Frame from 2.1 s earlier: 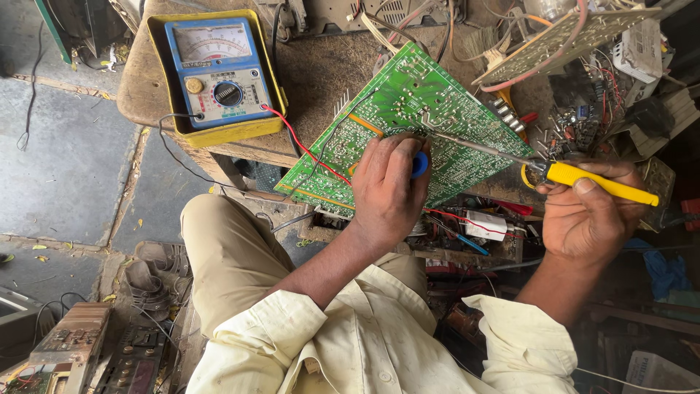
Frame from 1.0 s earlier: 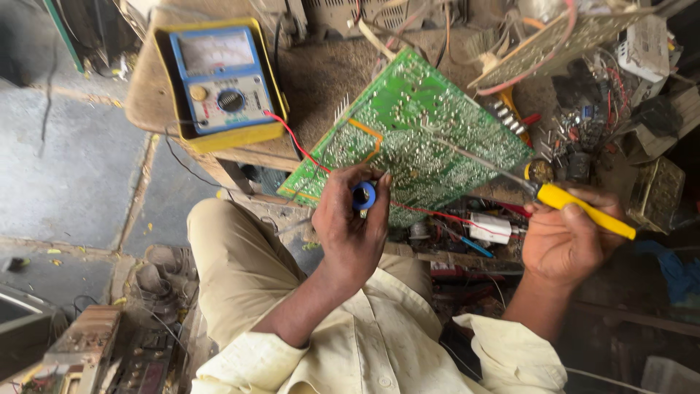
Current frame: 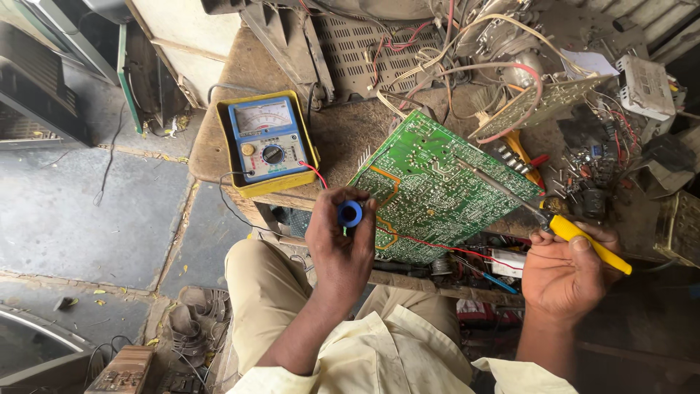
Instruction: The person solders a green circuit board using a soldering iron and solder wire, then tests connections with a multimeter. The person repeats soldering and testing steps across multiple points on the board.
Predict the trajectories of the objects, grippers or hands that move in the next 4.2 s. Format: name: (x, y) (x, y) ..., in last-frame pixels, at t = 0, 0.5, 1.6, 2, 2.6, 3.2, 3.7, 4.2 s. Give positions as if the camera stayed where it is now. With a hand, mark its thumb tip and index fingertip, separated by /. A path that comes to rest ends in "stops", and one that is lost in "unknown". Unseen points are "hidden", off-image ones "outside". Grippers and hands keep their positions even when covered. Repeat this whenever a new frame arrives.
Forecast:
yellow-handled soldering iron: (558, 224) (557, 216) (578, 214) (581, 212) (588, 209) (593, 212) (576, 216) (571, 221)
blue spool of solder wire: (349, 213) (376, 183) (417, 130) (423, 127) (427, 122) (426, 125) (419, 136) (418, 137)
left hand: (371, 203)/(357, 197) (399, 161)/(381, 155) (441, 112)/(426, 98) (443, 110)/(428, 93) (448, 108)/(436, 87) (448, 112)/(437, 90) (436, 126)/(427, 102) (432, 134)/(427, 106)
right hand: (579, 245)/(581, 237) (580, 234)/(587, 225) (609, 238)/(622, 226) (612, 236)/(623, 224) (621, 233)/(633, 223) (625, 237)/(640, 224) (609, 237)/(622, 225) (606, 247)/(618, 233)

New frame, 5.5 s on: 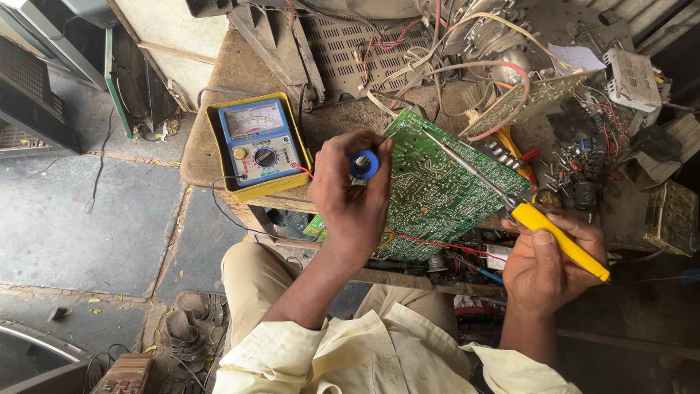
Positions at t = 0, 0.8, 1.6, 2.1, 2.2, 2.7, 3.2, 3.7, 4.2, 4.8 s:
yellow-handled soldering iron: (522, 212) (517, 212) (511, 218) (533, 207) (533, 207) (540, 203) (539, 200) (537, 202) (536, 200) (530, 202)
blue spool of solder wire: (363, 164) (350, 165) (389, 167) (399, 142) stops
left hand: (388, 142)/(373, 140) (370, 150)/(356, 146) (405, 154)/(397, 143) (416, 132)/(407, 115) (417, 130)/(409, 114) (420, 126)/(411, 111) stops
right hand: (546, 231)/(557, 221) (537, 230)/(549, 220) (532, 233)/(541, 226) (556, 226)/(566, 216) (557, 226)/(568, 216) (562, 222)/(574, 213) (564, 218)/(574, 211) (562, 220)/(575, 213) (560, 218)/(567, 212) (553, 219)/(561, 213)

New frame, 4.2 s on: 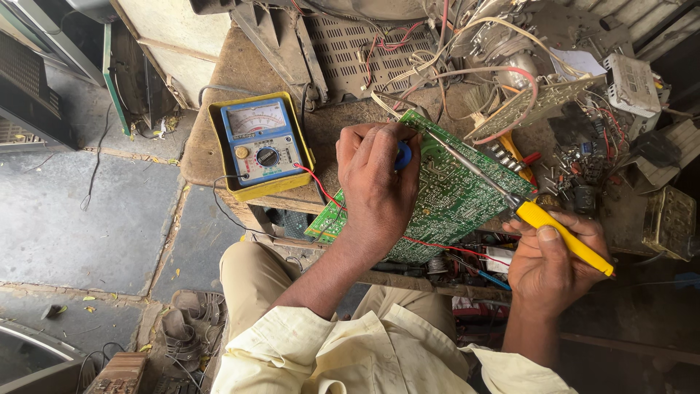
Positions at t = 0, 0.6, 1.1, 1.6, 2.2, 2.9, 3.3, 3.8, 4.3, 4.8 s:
yellow-handled soldering iron: (526, 211) (521, 213) (518, 214) (512, 219) (511, 225) (498, 226) (501, 234) (447, 243) (450, 267) (411, 259)
blue spool of solder wire: (402, 155) (404, 158) (400, 159) (352, 180) (280, 229) (263, 242) (263, 242) (226, 245) (229, 251) (243, 216)
left hand: (421, 142)/(411, 131) (419, 142)/(409, 132) (417, 142)/(407, 135) (377, 155)/(360, 154) (304, 209)/(283, 209) (287, 222)/(269, 218) (293, 226)/(274, 218) (255, 231)/(231, 220) (260, 231)/(233, 224) (267, 197)/(243, 196)
right hand: (549, 228)/(555, 222) (542, 229)/(550, 223) (537, 232)/(549, 226) (531, 237)/(543, 225) (530, 243)/(544, 233) (517, 244)/(528, 233) (520, 255)/(518, 247) (463, 263)/(472, 252) (469, 293)/(480, 281) (424, 279)/(435, 269)

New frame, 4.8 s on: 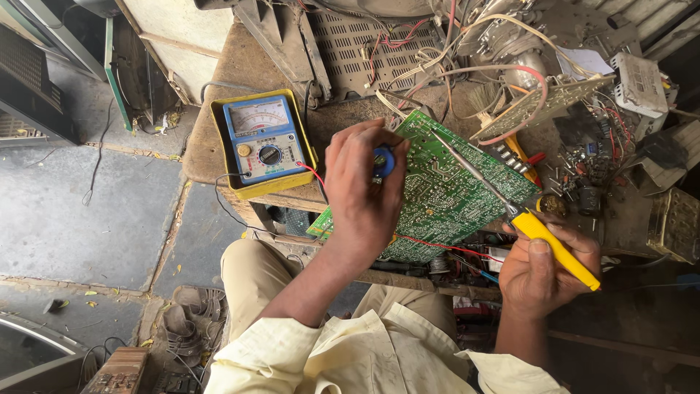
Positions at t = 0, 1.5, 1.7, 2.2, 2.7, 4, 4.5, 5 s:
yellow-handled soldering iron: (523, 221) (626, 283) outside outside outside outside (589, 254) (556, 220)
blue spool of solder wire: (382, 162) (407, 203) (496, 251) hidden hidden hidden (387, 178) (391, 157)
left hand: (405, 143)/(390, 137) (436, 176)/(425, 168) (503, 242)/(518, 216) (598, 221)/(637, 207) (607, 225)/(619, 212) (571, 258)/(596, 220) (406, 164)/(389, 136) (415, 135)/(397, 119)
right hand: (541, 240)/(553, 231) (660, 313)/(670, 297) outside outside outside outside (617, 281)/(617, 272) (578, 241)/(587, 229)

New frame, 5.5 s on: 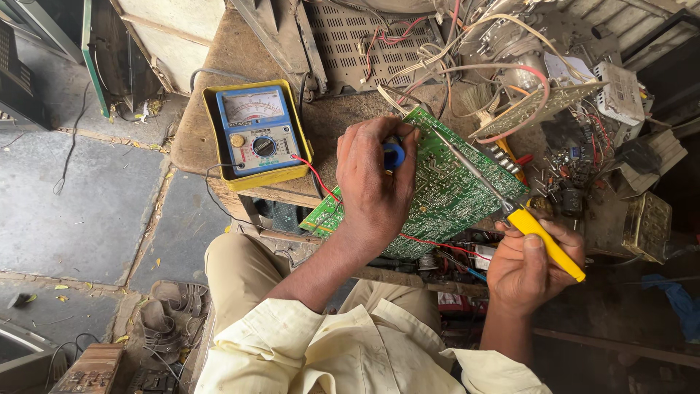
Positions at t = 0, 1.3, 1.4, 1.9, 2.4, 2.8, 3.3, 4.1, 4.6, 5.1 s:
blue spool of solder wire: (393, 155) (395, 151) (395, 151) (398, 150) (398, 152) (400, 152) (403, 152) (376, 162) (340, 192) (338, 202)
left hand: (416, 136)/(399, 121) (420, 132)/(403, 120) (420, 132)/(403, 120) (423, 130)/(405, 118) (423, 132)/(405, 119) (427, 132)/(408, 118) (429, 135)/(411, 121) (404, 137)/(382, 129) (368, 167)/(342, 159) (365, 177)/(341, 171)

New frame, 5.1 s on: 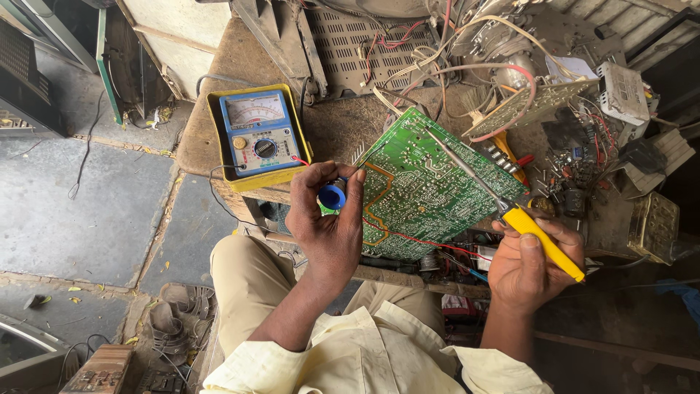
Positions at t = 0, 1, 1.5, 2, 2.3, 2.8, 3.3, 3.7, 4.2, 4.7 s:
yellow-handled soldering iron: (513, 217) (513, 216) (532, 209) (558, 182) (559, 180) (554, 190) (553, 181) (602, 185) (533, 218) (517, 216)
blue spool of solder wire: (331, 197) (354, 189) (371, 178) (371, 176) (372, 179) (372, 179) (368, 180) (362, 185) stops
left hand: (358, 174)/(334, 167) (375, 161)/(363, 141) (383, 155)/(377, 126) (382, 155)/(379, 124) (383, 156)/(380, 126) (384, 156)/(382, 128) (379, 158)/(379, 131) stops
right hand: (530, 236)/(543, 225) (530, 234)/(539, 224) (557, 227)/(565, 216) (589, 196)/(596, 187) (590, 193)/(595, 185) (585, 205)/(595, 183) (575, 192)/(577, 170) (630, 220)/(634, 201) (556, 237)/(563, 232) (536, 235)/(544, 225)

